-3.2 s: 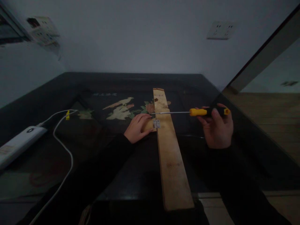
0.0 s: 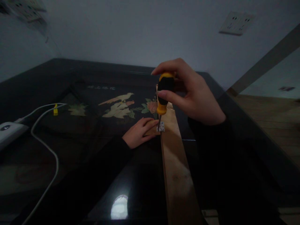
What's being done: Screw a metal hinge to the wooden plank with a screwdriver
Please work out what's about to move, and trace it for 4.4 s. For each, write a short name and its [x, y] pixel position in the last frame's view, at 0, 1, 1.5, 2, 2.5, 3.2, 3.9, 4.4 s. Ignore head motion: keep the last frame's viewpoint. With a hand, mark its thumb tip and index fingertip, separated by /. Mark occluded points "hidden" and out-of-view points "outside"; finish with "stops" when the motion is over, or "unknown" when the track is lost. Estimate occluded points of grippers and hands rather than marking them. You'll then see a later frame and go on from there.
yellow and black screwdriver: [164, 100] [162, 101] [159, 103] [159, 104] [152, 110] [142, 108] [151, 115] [152, 106]
left hand: [154, 136]/[160, 122] [154, 136]/[160, 122] [154, 136]/[160, 122] [154, 136]/[160, 121] [154, 136]/[160, 123] [155, 136]/[158, 128] [152, 136]/[157, 124] [148, 135]/[157, 129]
right hand: [157, 96]/[154, 77] [158, 90]/[150, 76] [158, 92]/[144, 76] [160, 91]/[141, 77] [147, 96]/[127, 88] [126, 111]/[116, 98] [138, 99]/[120, 86] [136, 101]/[131, 88]

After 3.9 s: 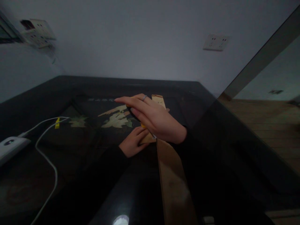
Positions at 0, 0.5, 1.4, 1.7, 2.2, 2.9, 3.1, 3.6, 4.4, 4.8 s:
yellow and black screwdriver: [142, 124] [144, 115] [145, 117] [142, 116] [163, 104] [227, 143] [222, 148] [218, 139] [217, 141] [220, 141]
left hand: [148, 143]/[152, 132] [144, 142]/[152, 136] [144, 142]/[152, 137] [144, 142]/[152, 137] [144, 143]/[152, 134] [145, 142]/[150, 132] [145, 141]/[150, 133] [145, 142]/[151, 135] [144, 142]/[151, 135] [149, 146]/[158, 142]
right hand: [130, 111]/[116, 101] [129, 113]/[125, 102] [132, 115]/[124, 101] [134, 118]/[120, 99] [153, 103]/[156, 82] [247, 150]/[246, 148] [232, 163]/[232, 155] [219, 152]/[216, 139] [216, 151]/[215, 140] [217, 148]/[219, 139]

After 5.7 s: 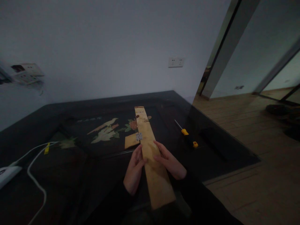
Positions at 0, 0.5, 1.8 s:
wooden plank with hinged block: [150, 151] [159, 143] [165, 132]
left hand: [147, 158]/[142, 145] [156, 150]/[152, 138] [167, 147]/[164, 134]
right hand: [154, 155]/[153, 142] [162, 146]/[160, 137] [185, 137]/[181, 128]

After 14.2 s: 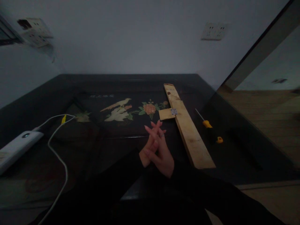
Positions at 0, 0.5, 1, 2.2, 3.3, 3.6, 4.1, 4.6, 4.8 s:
wooden plank with hinged block: [185, 123] [185, 123] [185, 124] [169, 141] [167, 144] stops
right hand: [145, 149]/[145, 128] [200, 113]/[200, 104] [187, 119]/[187, 112] [171, 137]/[167, 126] [162, 127]/[159, 122] [154, 128]/[151, 121] stops

